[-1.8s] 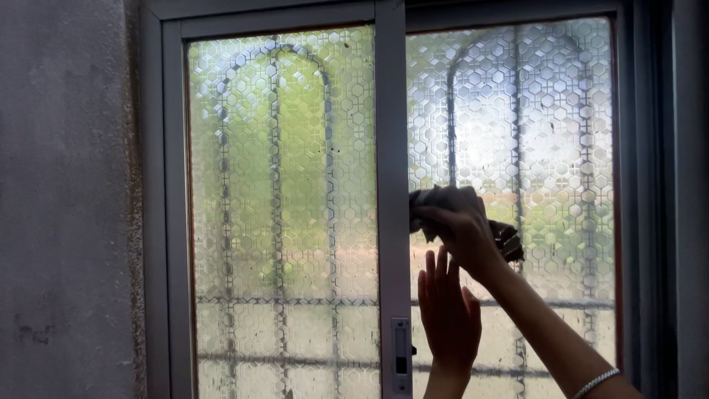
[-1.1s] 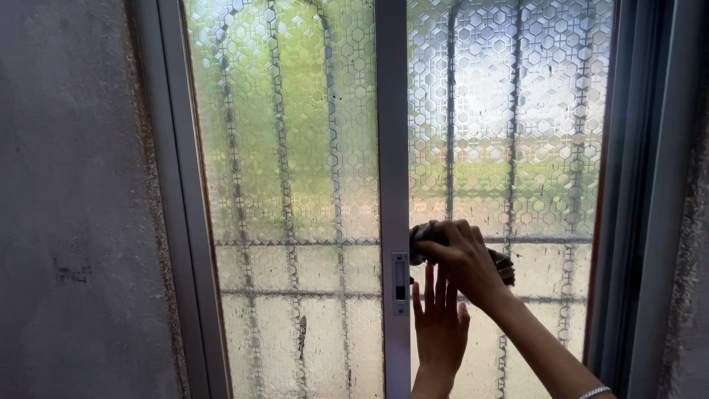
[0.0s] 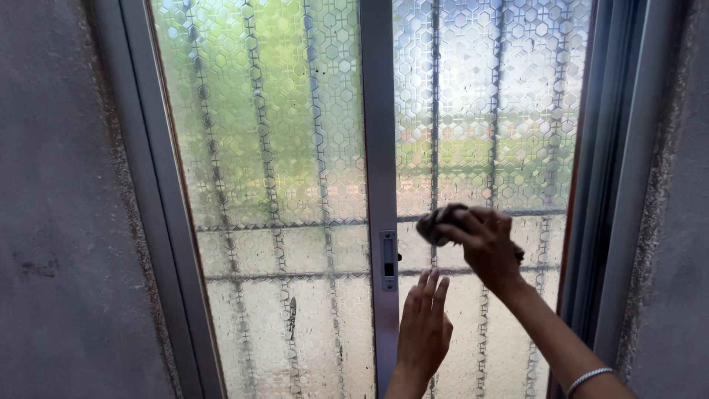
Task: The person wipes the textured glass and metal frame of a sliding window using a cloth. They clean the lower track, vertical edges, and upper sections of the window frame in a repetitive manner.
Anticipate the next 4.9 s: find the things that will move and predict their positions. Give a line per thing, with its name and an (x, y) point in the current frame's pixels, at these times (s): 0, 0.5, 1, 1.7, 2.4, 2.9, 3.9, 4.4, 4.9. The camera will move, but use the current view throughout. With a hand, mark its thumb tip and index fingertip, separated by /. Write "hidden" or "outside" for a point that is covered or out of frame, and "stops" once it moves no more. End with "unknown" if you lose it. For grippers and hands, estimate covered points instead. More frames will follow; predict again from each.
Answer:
grey-brown patterned cloth: (452, 227) (502, 201) (529, 234) (534, 263) (435, 276) (416, 286) outside outside outside
left hand: (442, 315)/(443, 276) (482, 272)/(471, 234) (497, 300)/(481, 264) (497, 317)/(482, 280) (454, 380)/(454, 338) outside/(442, 373) outside outside outside
right hand: (458, 229)/(442, 226) (516, 207)/(499, 201) (532, 234)/(523, 234) (547, 276)/(535, 261) (441, 293)/(432, 279) (417, 300)/(408, 291) outside outside outside

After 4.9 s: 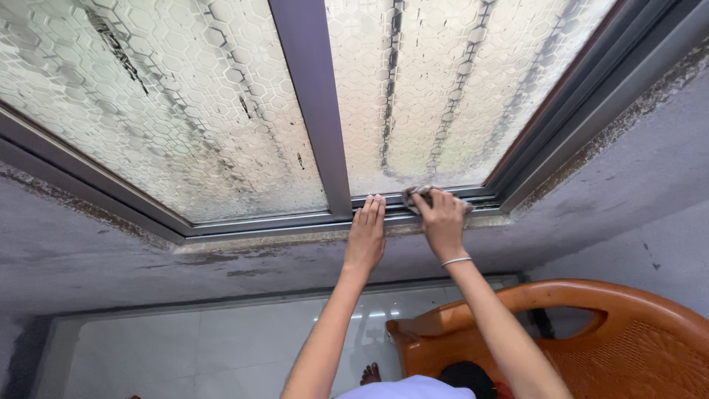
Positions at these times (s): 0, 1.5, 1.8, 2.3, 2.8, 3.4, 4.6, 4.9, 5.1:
grey-brown patterned cloth: (423, 199) (386, 214) (375, 215) (458, 209) (417, 214) (553, 133) (496, 171) (484, 187) (480, 193)
left hand: (380, 233)/(380, 199) (361, 255)/(365, 222) (356, 251)/(353, 222) (367, 253)/(374, 216) (362, 255)/(371, 219) (475, 202)/(496, 172) (442, 213)/(451, 184) (419, 219)/(426, 190) (408, 219)/(414, 190)
right hand: (427, 210)/(416, 194) (374, 235)/(371, 215) (361, 230)/(357, 217) (466, 217)/(460, 208) (423, 223)/(416, 218) (544, 148)/(551, 128) (497, 178)/(500, 165) (489, 190)/(489, 184) (485, 202)/(484, 188)

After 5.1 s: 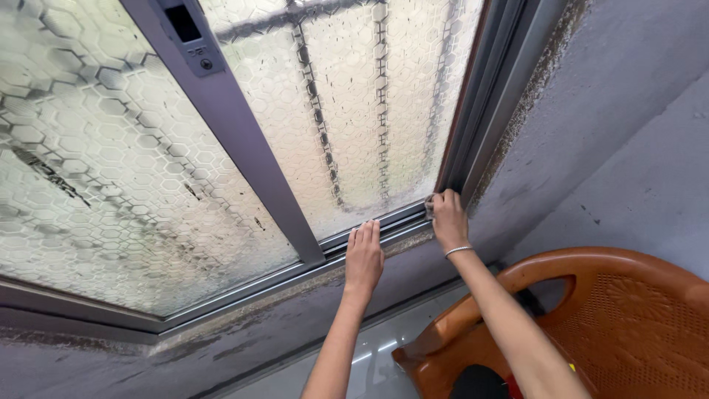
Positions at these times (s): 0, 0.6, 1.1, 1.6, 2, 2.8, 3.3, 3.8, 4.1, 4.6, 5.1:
grey-brown patterned cloth: (433, 205) (420, 225) (466, 202) (453, 194) (451, 191) (444, 215) (453, 242) (459, 175) (450, 194) (443, 205) (457, 228)
left hand: (378, 248)/(374, 220) (372, 250)/(369, 226) (412, 230)/(416, 209) (413, 230)/(417, 203) (414, 236)/(421, 201) (433, 240)/(429, 206) (450, 220)/(445, 219) (435, 208)/(436, 186) (432, 211)/(433, 191) (426, 221)/(426, 198) (440, 219)/(439, 216)
right hand: (440, 212)/(435, 200) (416, 221)/(425, 214) (445, 205)/(458, 183) (442, 203)/(453, 180) (442, 196)/(455, 177) (444, 223)/(443, 204) (462, 216)/(471, 217) (450, 195)/(460, 169) (438, 212)/(449, 187) (444, 219)/(448, 190) (481, 214)/(483, 202)

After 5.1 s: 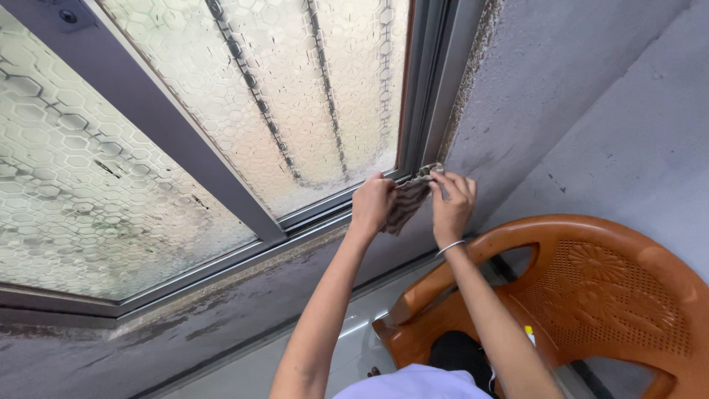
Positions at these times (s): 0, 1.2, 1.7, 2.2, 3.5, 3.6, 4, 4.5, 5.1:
grey-brown patterned cloth: (410, 199) (436, 131) (414, 180) (335, 214) (338, 209) (373, 197) (304, 234) (289, 241) (382, 203)
left hand: (394, 191)/(395, 187) (425, 151)/(425, 123) (408, 199)/(408, 184) (315, 221)/(316, 213) (305, 268)/(297, 231) (306, 269)/(296, 230) (309, 263)/(297, 230) (288, 284)/(276, 255) (301, 273)/(301, 236)
right hand: (432, 184)/(434, 172) (423, 154)/(435, 127) (409, 205)/(412, 179) (352, 228)/(349, 209) (347, 221)/(335, 212) (378, 206)/(368, 197) (318, 250)/(303, 234) (299, 254)/(288, 239) (385, 212)/(378, 197)

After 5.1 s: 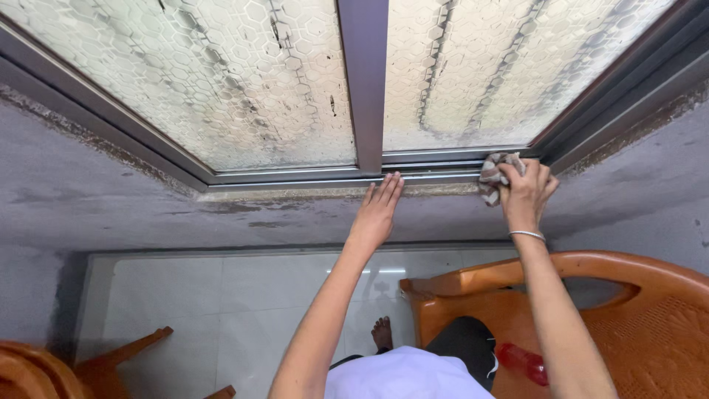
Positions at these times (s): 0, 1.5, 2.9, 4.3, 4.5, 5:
grey-brown patterned cloth: (498, 176) (511, 154) outside (402, 73) (399, 120) (406, 156)
left hand: (384, 214)/(401, 178) (404, 178)/(409, 153) (414, 100)/(481, 26) (390, 173)/(398, 146) (388, 191)/(394, 171) (399, 208)/(403, 182)
right hand: (497, 187)/(499, 168) (500, 168)/(502, 152) (563, 16)/(563, 2) (389, 90)/(384, 50) (393, 139)/(385, 109) (410, 169)/(399, 155)

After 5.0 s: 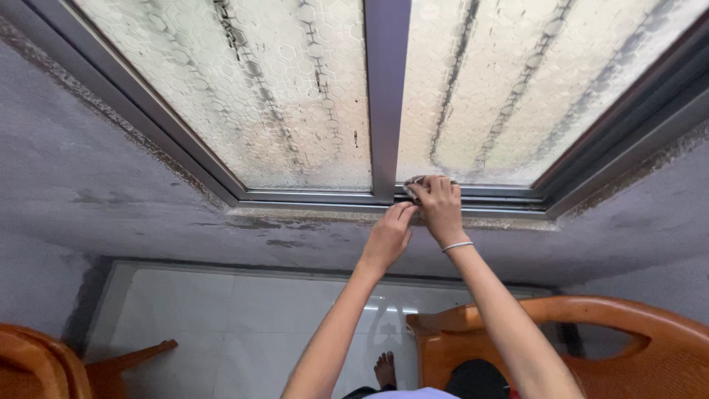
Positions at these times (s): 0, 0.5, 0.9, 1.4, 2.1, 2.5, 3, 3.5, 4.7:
grey-brown patterned cloth: (419, 186) (523, 198) (448, 190) (477, 197) (482, 197) (447, 197) (469, 199) (466, 200) (588, 127)
left hand: (409, 231)/(414, 208) (420, 208)/(426, 185) (418, 204)/(424, 183) (419, 206)/(425, 183) (418, 206)/(424, 182) (417, 208)/(424, 184) (416, 213)/(418, 185) (413, 225)/(416, 195) (490, 126)/(568, 73)
right hand: (421, 198)/(413, 185) (516, 208)/(522, 189) (446, 202)/(441, 186) (469, 208)/(475, 189) (478, 203)/(480, 186) (451, 203)/(444, 186) (463, 205)/(468, 187) (466, 205)/(460, 189) (586, 139)/(588, 120)

